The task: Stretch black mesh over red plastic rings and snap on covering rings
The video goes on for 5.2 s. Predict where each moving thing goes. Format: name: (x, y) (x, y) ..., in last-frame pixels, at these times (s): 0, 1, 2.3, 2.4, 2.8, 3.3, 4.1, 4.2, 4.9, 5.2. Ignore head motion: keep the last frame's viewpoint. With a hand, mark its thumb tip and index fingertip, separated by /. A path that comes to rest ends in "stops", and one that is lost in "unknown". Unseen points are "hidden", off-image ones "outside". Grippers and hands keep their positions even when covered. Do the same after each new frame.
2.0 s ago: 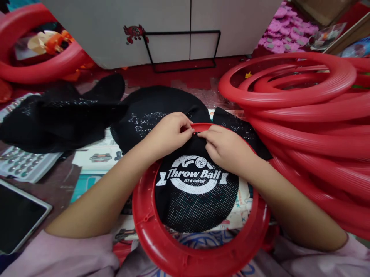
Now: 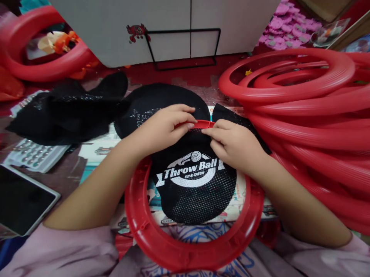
red plastic ring: (194, 257) (193, 257) (192, 256) (193, 254) (193, 250) (194, 249) (187, 251) (187, 250) (186, 249) (182, 248)
black mesh with Throw Ball logo: (195, 175) (194, 175) (190, 173) (190, 172) (191, 173) (191, 173) (185, 172) (186, 172) (185, 172) (179, 174)
left hand: (193, 125)/(197, 125) (194, 130)/(190, 135) (195, 126)/(191, 128) (197, 130)/(194, 133) (195, 126)/(192, 130) (195, 128)/(191, 132) (193, 128)/(190, 132) (192, 127)/(189, 131) (189, 128)/(188, 130) (185, 140)/(189, 130)
right hand: (213, 138)/(203, 136) (212, 136)/(204, 134) (206, 139)/(199, 139) (207, 138)/(199, 137) (210, 136)/(200, 134) (211, 136)/(204, 134) (209, 139)/(202, 138) (209, 138)/(202, 136) (209, 144)/(202, 142) (207, 145)/(200, 145)

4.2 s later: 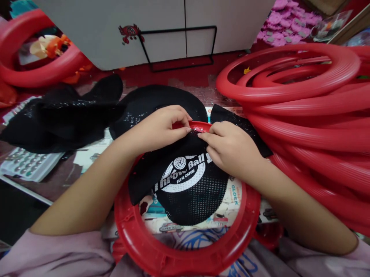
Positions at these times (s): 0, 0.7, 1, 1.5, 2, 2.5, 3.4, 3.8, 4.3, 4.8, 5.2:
red plastic ring: (186, 262) (185, 261) (181, 261) (184, 259) (184, 260) (185, 259) (186, 276) (187, 272) (187, 270) (187, 270) (186, 267)
left hand: (190, 130)/(186, 134) (187, 131)/(185, 134) (183, 144)/(187, 133) (196, 133)/(196, 133) (194, 130)/(190, 135) (191, 130)/(190, 135) (178, 134)/(181, 133) (180, 133)/(179, 135) (179, 133)/(182, 128) (189, 135)/(190, 136) (191, 133)/(188, 134)
right hand: (208, 142)/(201, 139) (207, 148)/(201, 145) (205, 148)/(199, 148) (210, 139)/(203, 141) (211, 137)/(205, 139) (210, 136)/(203, 136) (203, 157)/(208, 157) (207, 154)/(208, 158) (204, 154)/(191, 143) (206, 146)/(194, 143) (206, 143)/(197, 136)

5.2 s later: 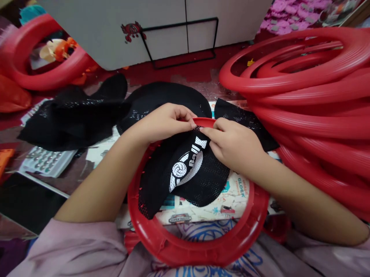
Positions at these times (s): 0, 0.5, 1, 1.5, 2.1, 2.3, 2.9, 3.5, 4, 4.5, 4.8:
red plastic ring: (197, 254) (197, 252) (197, 258) (210, 259) (208, 257) (208, 257) (206, 258) (200, 257) (201, 256) (197, 258) (195, 259)
black mesh with Throw Ball logo: (186, 168) (187, 168) (183, 171) (188, 172) (187, 171) (187, 171) (183, 172) (178, 175) (179, 175) (175, 179) (172, 181)
left hand: (196, 127)/(193, 129) (195, 128)/(193, 129) (188, 133)/(188, 132) (196, 130)/(193, 129) (194, 128)/(191, 131) (194, 128)/(192, 132) (189, 134)/(190, 127) (191, 130)/(189, 132) (192, 127)/(189, 130) (178, 130)/(178, 134) (183, 127)/(188, 125)
right hand: (211, 136)/(202, 131) (213, 138)/(206, 134) (208, 145)/(207, 147) (210, 138)/(202, 136) (209, 135)/(202, 131) (208, 134)/(203, 132) (212, 151)/(212, 154) (212, 140)/(201, 137) (211, 137)/(201, 133) (209, 145)/(200, 141) (204, 147)/(197, 142)

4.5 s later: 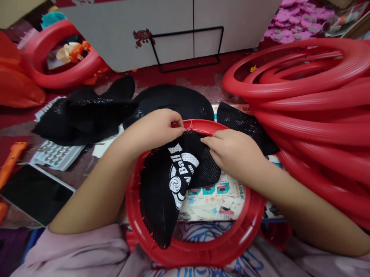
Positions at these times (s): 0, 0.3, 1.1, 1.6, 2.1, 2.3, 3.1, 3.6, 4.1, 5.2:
red plastic ring: (194, 255) (193, 256) (194, 255) (197, 248) (205, 257) (205, 259) (203, 261) (203, 266) (201, 272) (202, 268)
black mesh with Throw Ball logo: (176, 177) (173, 179) (175, 179) (176, 178) (188, 185) (190, 187) (190, 188) (191, 191) stops
left hand: (181, 130)/(180, 134) (186, 127)/(190, 125) (192, 129)/(190, 133) (190, 129)/(194, 123) (194, 131)/(196, 126) (197, 130)/(201, 132) (195, 129)/(194, 133) (191, 134)/(191, 137) (191, 127)/(194, 127) (199, 130)/(199, 136)
right hand: (210, 146)/(202, 141) (205, 147)/(198, 143) (210, 139)/(204, 137) (217, 150)/(213, 154) (219, 139)/(208, 135) (215, 143)/(207, 142) (215, 137)/(205, 132) (215, 139)/(205, 137) (210, 147)/(201, 145) (214, 136)/(209, 135)

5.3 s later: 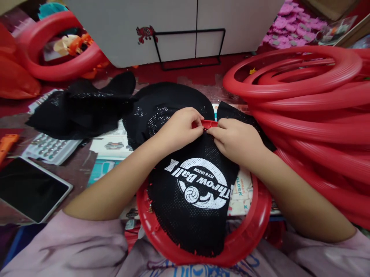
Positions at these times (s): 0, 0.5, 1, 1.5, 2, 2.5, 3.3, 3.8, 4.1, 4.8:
red plastic ring: (202, 261) (199, 258) (200, 256) (199, 261) (199, 260) (199, 259) (197, 260) (198, 259) (200, 257) (212, 261)
black mesh with Throw Ball logo: (193, 189) (191, 189) (191, 188) (190, 193) (189, 192) (190, 191) (189, 191) (190, 191) (192, 190) (210, 194)
left hand: (201, 128)/(200, 133) (189, 129)/(189, 122) (200, 129)/(202, 129) (198, 130)/(197, 129) (197, 128)/(198, 127) (197, 128)/(198, 127) (195, 130)/(195, 131) (196, 128)/(192, 130) (194, 125)/(193, 129) (190, 133)/(187, 139)
right hand: (216, 134)/(211, 134) (220, 146)/(217, 149) (217, 147)/(216, 152) (216, 158)/(218, 161) (219, 155)/(219, 158) (219, 159)/(219, 162) (217, 141)/(204, 137) (216, 141)/(205, 137) (217, 141)/(206, 139) (219, 140)/(209, 138)

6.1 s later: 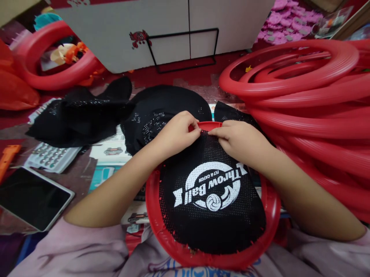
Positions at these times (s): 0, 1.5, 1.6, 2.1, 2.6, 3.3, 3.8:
red plastic ring: (212, 261) (203, 261) (203, 260) (202, 261) (203, 260) (202, 259) (207, 255)
black mesh with Throw Ball logo: (210, 192) (201, 193) (201, 193) (202, 194) (202, 192) (203, 191) (205, 188)
left hand: (198, 131)/(197, 135) (192, 127)/(199, 125) (191, 127)/(196, 131) (198, 138)/(194, 137) (195, 129)/(191, 132) (191, 128)/(191, 131) (202, 130)/(204, 124)
right hand: (219, 135)/(209, 134) (210, 155)/(208, 141) (211, 150)/(206, 137) (215, 142)/(208, 142) (218, 142)/(204, 141) (216, 140)/(207, 139) (219, 127)/(206, 116)

